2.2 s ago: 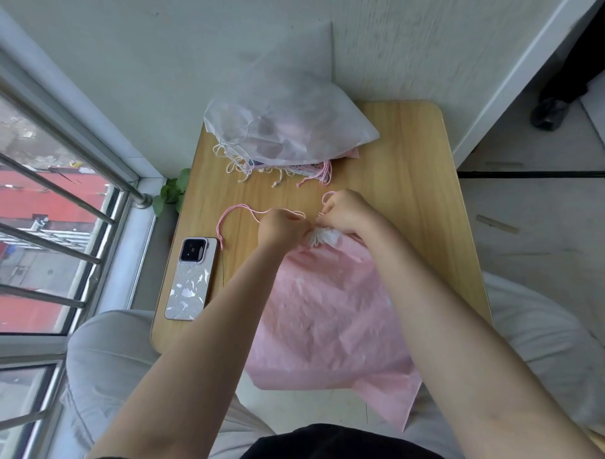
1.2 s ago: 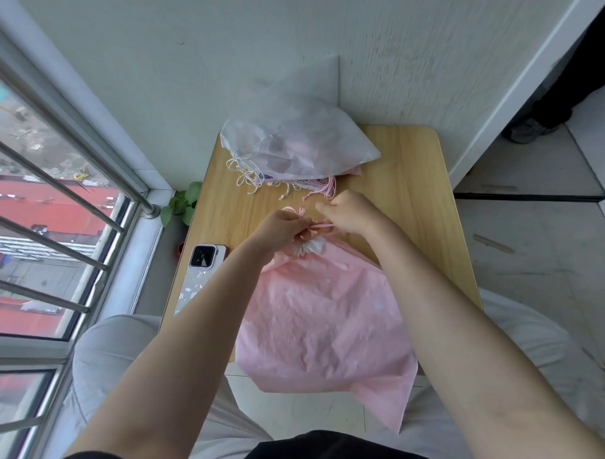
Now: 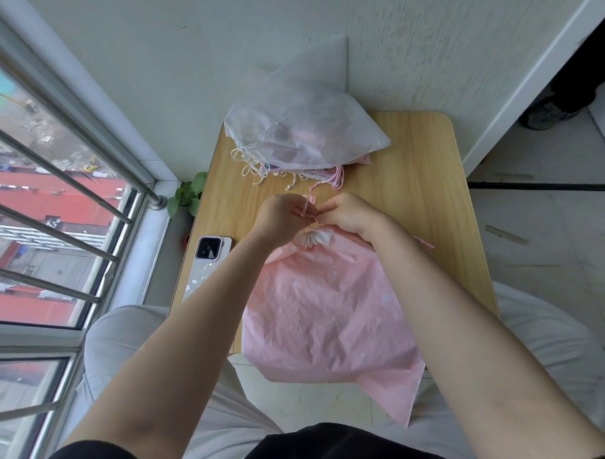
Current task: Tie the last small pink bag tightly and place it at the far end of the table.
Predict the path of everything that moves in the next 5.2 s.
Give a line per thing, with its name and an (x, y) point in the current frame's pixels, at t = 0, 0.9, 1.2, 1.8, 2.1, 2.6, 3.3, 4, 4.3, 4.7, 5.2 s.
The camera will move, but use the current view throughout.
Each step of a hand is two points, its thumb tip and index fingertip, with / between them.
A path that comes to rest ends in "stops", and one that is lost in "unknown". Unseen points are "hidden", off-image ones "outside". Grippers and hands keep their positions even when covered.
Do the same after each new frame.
left hand: (310, 222)/(314, 217) (306, 219)/(301, 218) (307, 213)/(305, 220) (291, 217)/(290, 202) (310, 217)/(304, 234) (302, 221)/(289, 230) (309, 214)/(308, 219) (306, 210)/(314, 223) (302, 215)/(308, 225) (311, 214)/(305, 209) (312, 218)/(305, 220)
right hand: (316, 223)/(308, 217) (363, 178)/(358, 185) (352, 172)/(344, 178) (328, 223)/(332, 228) (327, 224)/(340, 227) (327, 220)/(338, 224) (309, 217)/(341, 219) (324, 216)/(312, 212) (323, 214)/(324, 213) (316, 225)/(317, 210) (319, 229)/(318, 218)

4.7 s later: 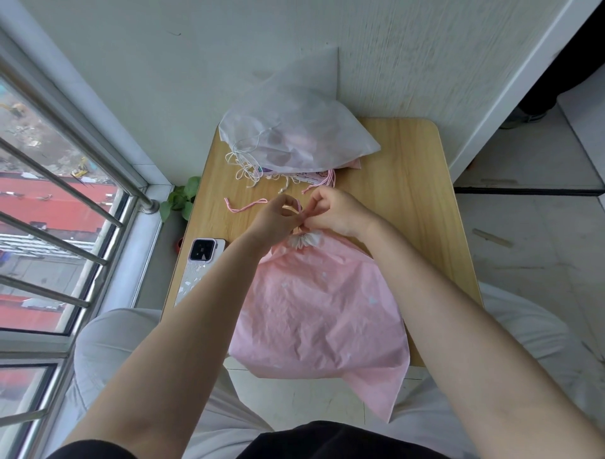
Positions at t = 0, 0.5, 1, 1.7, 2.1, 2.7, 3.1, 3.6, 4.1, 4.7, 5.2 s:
pink drawstring bag: (320, 310) (322, 311) (319, 309) (322, 308) (324, 308) (315, 308) (315, 303) (320, 295) (304, 204) (311, 219) (307, 210)
left hand: (303, 216)/(297, 211) (305, 219)/(298, 221) (308, 227)/(305, 228) (302, 226)/(293, 210) (313, 224)/(305, 226) (293, 214)/(290, 226) (284, 213)/(275, 226) (285, 195)/(283, 208) (268, 196)/(270, 211) (294, 197)/(276, 179) (270, 190)/(270, 182)
right hand: (308, 227)/(310, 212) (311, 230)/(311, 219) (309, 218)/(305, 215) (308, 222)/(305, 228) (308, 225)/(314, 232) (313, 223)/(308, 221) (336, 202)/(344, 205) (338, 169)/(334, 174) (328, 229)/(333, 239) (331, 188)/(346, 163) (338, 188)/(335, 183)

